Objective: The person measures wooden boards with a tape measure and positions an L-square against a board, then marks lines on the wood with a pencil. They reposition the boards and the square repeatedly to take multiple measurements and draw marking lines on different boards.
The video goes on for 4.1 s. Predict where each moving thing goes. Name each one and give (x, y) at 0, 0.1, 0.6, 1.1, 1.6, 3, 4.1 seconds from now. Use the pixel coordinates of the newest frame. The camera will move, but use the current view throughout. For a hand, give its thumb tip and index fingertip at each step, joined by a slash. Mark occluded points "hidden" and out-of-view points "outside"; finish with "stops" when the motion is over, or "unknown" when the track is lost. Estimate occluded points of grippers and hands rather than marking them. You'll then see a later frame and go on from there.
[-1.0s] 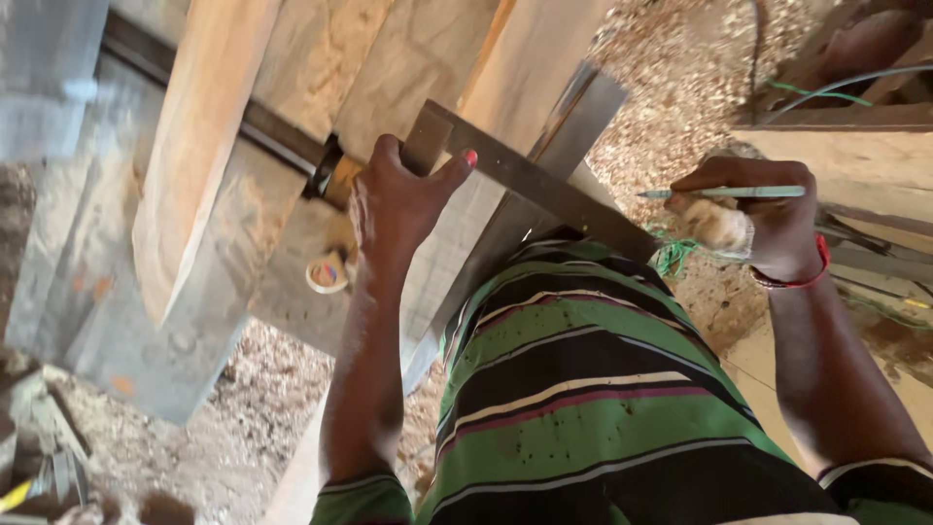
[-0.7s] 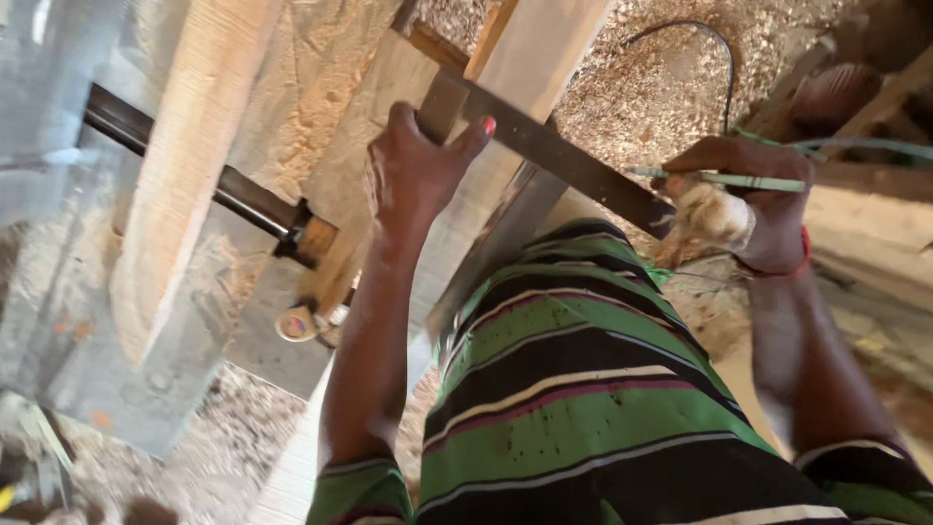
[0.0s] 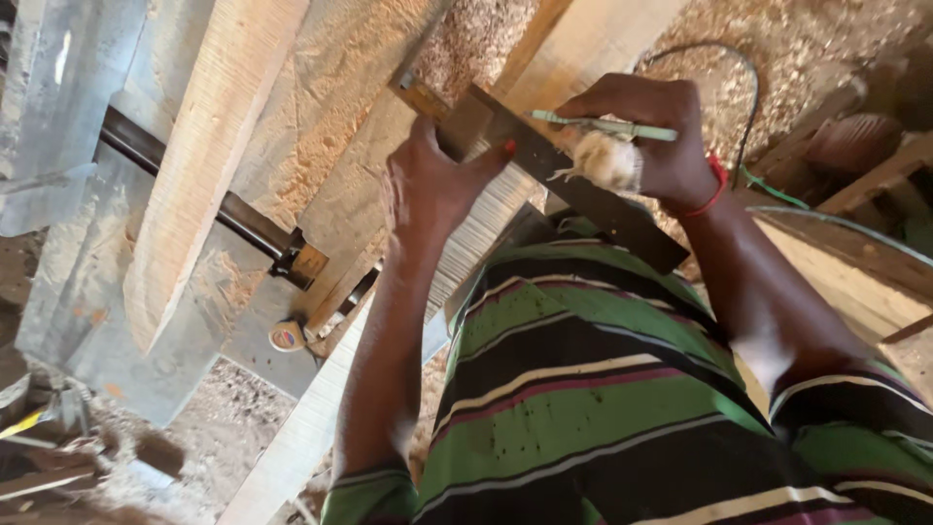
dark metal L-square: (554, 169) (558, 169) (560, 167) (563, 174) (549, 174) outside outside
light green pencil: (606, 125) (602, 117) (576, 116) (556, 98) (648, 184) outside outside
left hand: (512, 150)/(450, 134) (515, 148)/(453, 130) (520, 148)/(459, 139) (517, 148)/(455, 128) (503, 163)/(450, 154) outside outside
right hand: (574, 168)/(575, 114) (563, 154)/(565, 103) (550, 140)/(549, 107) (554, 154)/(577, 137) (615, 202)/(609, 175) (924, 11)/outside outside

